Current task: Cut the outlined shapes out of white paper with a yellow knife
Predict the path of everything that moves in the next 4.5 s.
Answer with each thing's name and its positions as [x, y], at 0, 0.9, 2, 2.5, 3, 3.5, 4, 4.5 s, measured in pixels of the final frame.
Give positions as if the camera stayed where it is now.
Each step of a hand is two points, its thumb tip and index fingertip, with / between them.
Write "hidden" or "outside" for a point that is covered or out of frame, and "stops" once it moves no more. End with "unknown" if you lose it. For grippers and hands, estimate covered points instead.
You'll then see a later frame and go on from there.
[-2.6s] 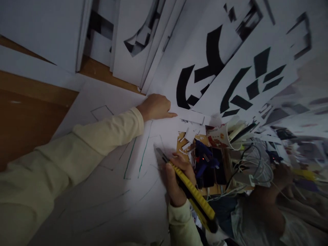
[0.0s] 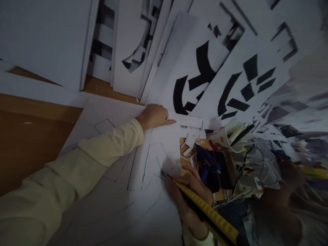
yellow utility knife: [202, 210] [210, 217] hidden hidden [165, 163] [167, 160] [162, 159] [162, 159]
white paper sheet with green outlines: [120, 181] [120, 181] [133, 184] [116, 189] [110, 192] [113, 178] stops
left hand: [176, 122]/[161, 122] [176, 122]/[161, 124] outside/[124, 36] [41, 93]/[58, 109] [101, 118]/[99, 117] [152, 122]/[136, 125] [152, 127]/[134, 126] [153, 127]/[135, 126]

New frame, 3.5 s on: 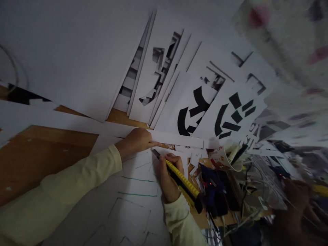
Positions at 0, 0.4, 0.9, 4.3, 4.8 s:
yellow utility knife: [179, 180] [175, 179] [174, 179] [187, 193] [186, 191]
right hand: [161, 157]/[164, 161] [156, 159]/[160, 161] [155, 160]/[160, 161] [174, 167]/[173, 171] [172, 168]/[172, 171]

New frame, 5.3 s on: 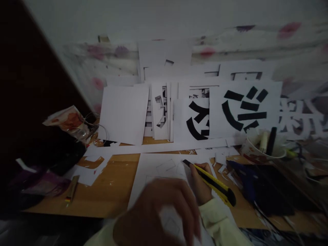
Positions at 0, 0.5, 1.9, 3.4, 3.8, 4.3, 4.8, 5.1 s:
yellow utility knife: [210, 182] [206, 180] [194, 172] [192, 171] [192, 171] [193, 170] [193, 173] [194, 174]
right hand: [191, 163]/[195, 168] [188, 162]/[193, 168] [178, 164]/[181, 166] [175, 162]/[179, 165] [175, 163]/[180, 166] [175, 162]/[180, 165] [176, 163]/[180, 166] [177, 164]/[181, 169]

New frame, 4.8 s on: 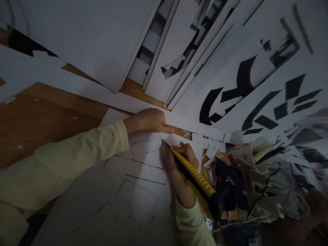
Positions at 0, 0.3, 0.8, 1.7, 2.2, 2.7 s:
yellow utility knife: [192, 178] [192, 180] [192, 182] [198, 174] [203, 176] hidden

